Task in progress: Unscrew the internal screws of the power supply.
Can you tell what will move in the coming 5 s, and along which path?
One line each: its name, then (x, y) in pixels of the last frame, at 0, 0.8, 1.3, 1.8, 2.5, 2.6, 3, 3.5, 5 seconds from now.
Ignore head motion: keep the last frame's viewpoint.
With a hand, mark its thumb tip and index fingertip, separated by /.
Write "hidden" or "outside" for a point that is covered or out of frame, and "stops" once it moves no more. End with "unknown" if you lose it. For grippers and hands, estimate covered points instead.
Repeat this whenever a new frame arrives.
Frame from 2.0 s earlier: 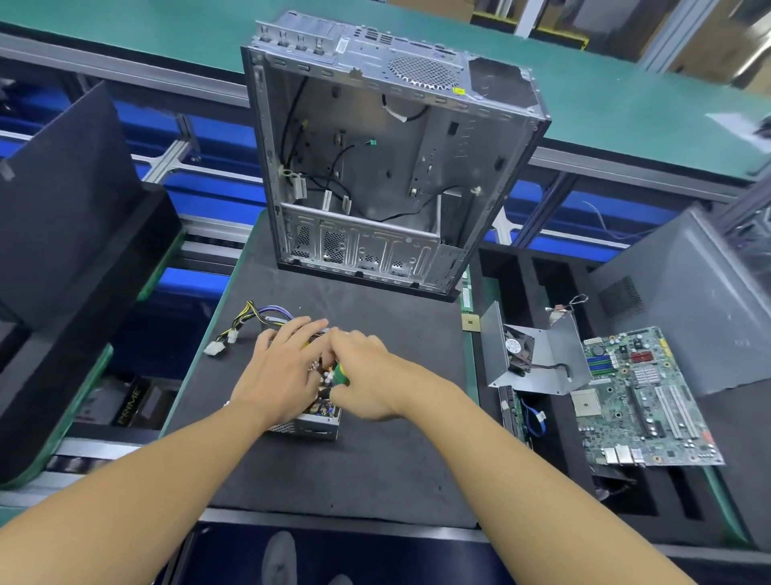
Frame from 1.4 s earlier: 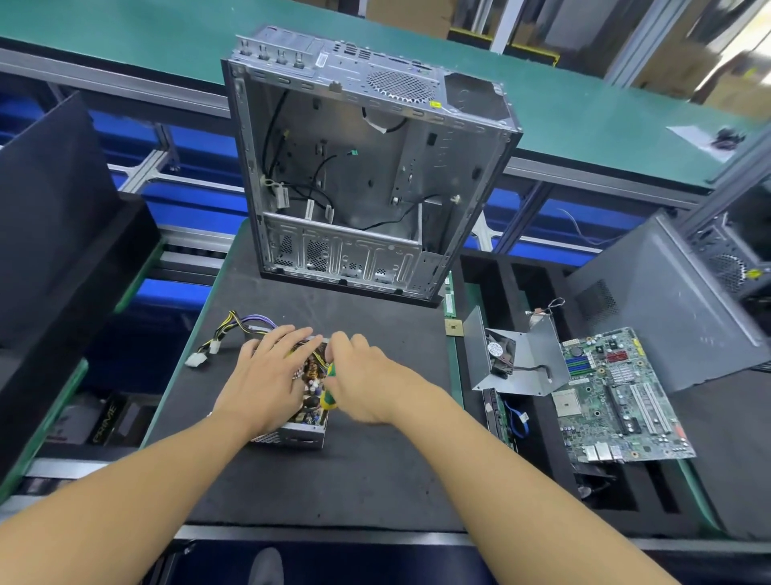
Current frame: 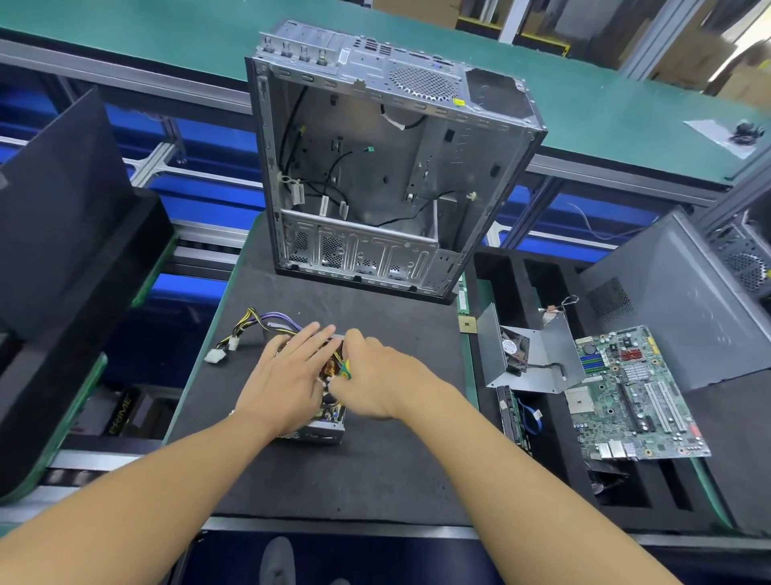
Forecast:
green and yellow screwdriver: (346, 369) (345, 396) (347, 398) (345, 371) (351, 394) (351, 393) (350, 394) (350, 372) (351, 393)
right hand: (336, 376)/(348, 358) (339, 356)/(347, 357) (345, 353)/(360, 353) (337, 375)/(340, 354) (339, 352)/(352, 356) (346, 352)/(353, 351) (338, 352)/(360, 353) (343, 383)/(352, 352) (347, 351)/(365, 355)

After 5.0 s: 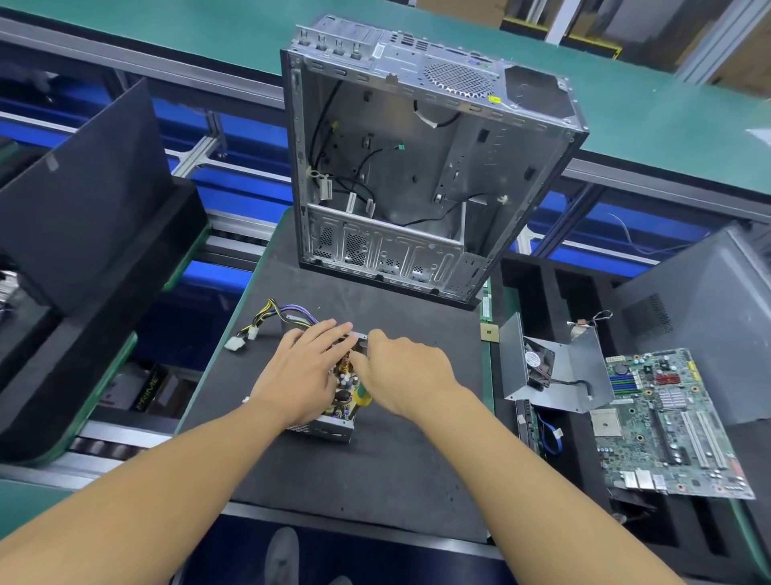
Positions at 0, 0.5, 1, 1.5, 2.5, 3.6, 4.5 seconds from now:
green and yellow screwdriver: (363, 392) (363, 394) (362, 393) (358, 397) (362, 383) (362, 375) (360, 388)
right hand: (361, 349)/(379, 355) (360, 352)/(378, 355) (356, 351)/(378, 353) (345, 360)/(374, 352) (360, 388)/(366, 356) (356, 383)/(367, 351) (356, 362)/(369, 351)

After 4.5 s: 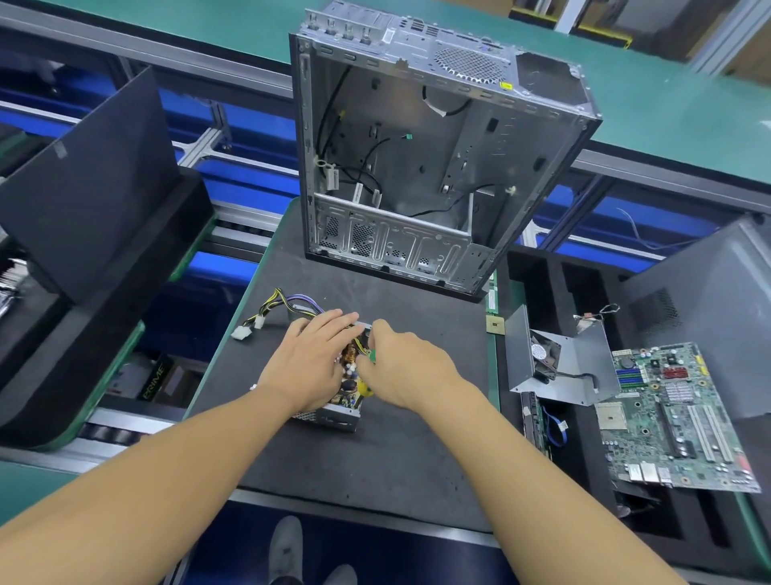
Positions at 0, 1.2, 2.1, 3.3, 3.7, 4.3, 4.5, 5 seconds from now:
open power supply unit with cables: (320, 376) (323, 363) (319, 363) (318, 367) (318, 367) (318, 367) (316, 369) (342, 352)
green and yellow screwdriver: (366, 376) (435, 401) (429, 395) (685, 463) (742, 509) (549, 355) (479, 330) (425, 300)
left hand: (333, 362)/(359, 325) (362, 389)/(361, 383) (365, 404)/(373, 377) (561, 484)/(565, 495) (561, 482)/(576, 484) (385, 335)/(378, 316) (357, 337)/(319, 326) (305, 307)/(302, 308)
right hand: (363, 351)/(376, 340) (439, 375)/(448, 375) (434, 372)/(442, 369) (672, 447)/(709, 457) (728, 490)/(762, 508) (554, 331)/(571, 347) (479, 310)/(499, 325) (426, 280)/(442, 292)

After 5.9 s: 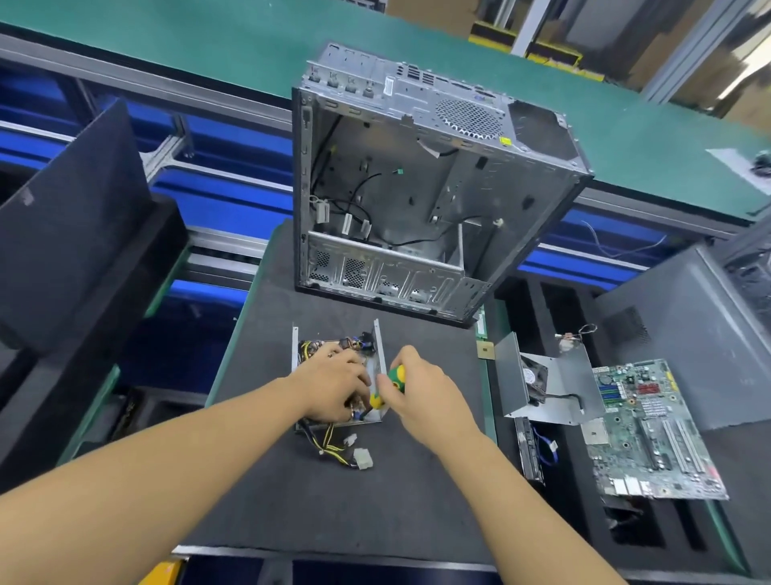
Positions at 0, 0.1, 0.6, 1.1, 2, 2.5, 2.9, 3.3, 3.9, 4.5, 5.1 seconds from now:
green and yellow screwdriver: (385, 388) (385, 390) (383, 388) (382, 386) (379, 395) (379, 390) (377, 392) (378, 391) (376, 401) (371, 397) (373, 394)
left hand: (351, 412)/(366, 402) (353, 414)/(364, 407) (370, 413)/(362, 409) (370, 411)/(359, 409) (359, 397)/(360, 397) (368, 409)/(358, 410) (366, 409)/(353, 409) (367, 407)/(352, 409) (356, 388)/(371, 382) (343, 356)/(332, 334) (345, 360)/(334, 342)
right hand: (381, 371)/(400, 375) (379, 371)/(398, 375) (379, 371)/(397, 373) (375, 369)/(395, 368) (369, 369)/(399, 371) (375, 364)/(397, 365) (372, 364)/(394, 363) (373, 364)/(396, 364) (364, 376)/(383, 375) (364, 369)/(379, 369) (371, 360)/(391, 361)

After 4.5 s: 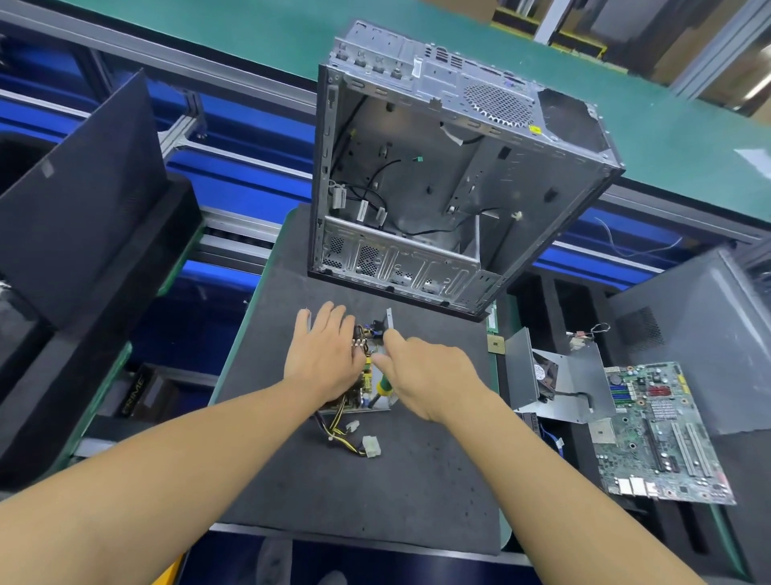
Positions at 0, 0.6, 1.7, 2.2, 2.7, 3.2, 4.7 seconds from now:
left hand: (355, 344)/(344, 321) (356, 348)/(345, 330) (355, 346)/(348, 331) (354, 345)/(346, 336) stops
right hand: (378, 357)/(393, 357) (385, 348)/(404, 350) (381, 353)/(385, 347) (382, 352)/(389, 350) (380, 348)/(394, 347) (373, 362)/(386, 357) (387, 374)/(381, 356)

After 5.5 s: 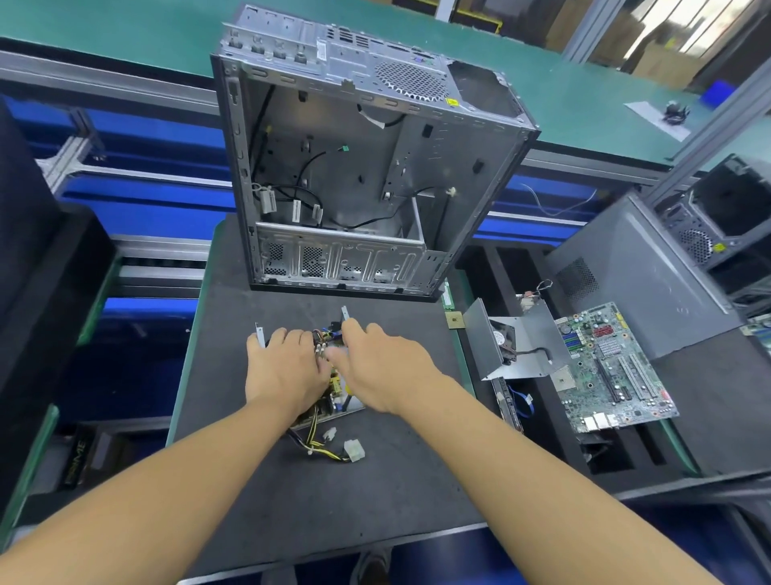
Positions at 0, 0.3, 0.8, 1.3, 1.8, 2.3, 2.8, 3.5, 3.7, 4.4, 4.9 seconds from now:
green and yellow screwdriver: (351, 392) (352, 374) (351, 375) (352, 375) (351, 378) (352, 378) (349, 386) (352, 374) (350, 389) (381, 374) (416, 363)
left hand: (316, 351)/(307, 349) (315, 355)/(305, 350) (314, 353)/(305, 347) (315, 353)/(305, 349) (313, 354)/(304, 351) (313, 354)/(304, 350) (313, 354)/(305, 349) (314, 353)/(303, 351) (315, 353)/(304, 351) (337, 376)/(348, 360) (379, 409)/(374, 387)
right hand: (336, 350)/(353, 344) (350, 376)/(343, 355) (350, 367)/(344, 351) (358, 368)/(347, 351) (357, 368)/(346, 352) (359, 368)/(345, 350) (355, 365)/(347, 348) (336, 371)/(344, 351) (346, 355)/(351, 349) (376, 365)/(375, 354) (422, 336)/(427, 331)

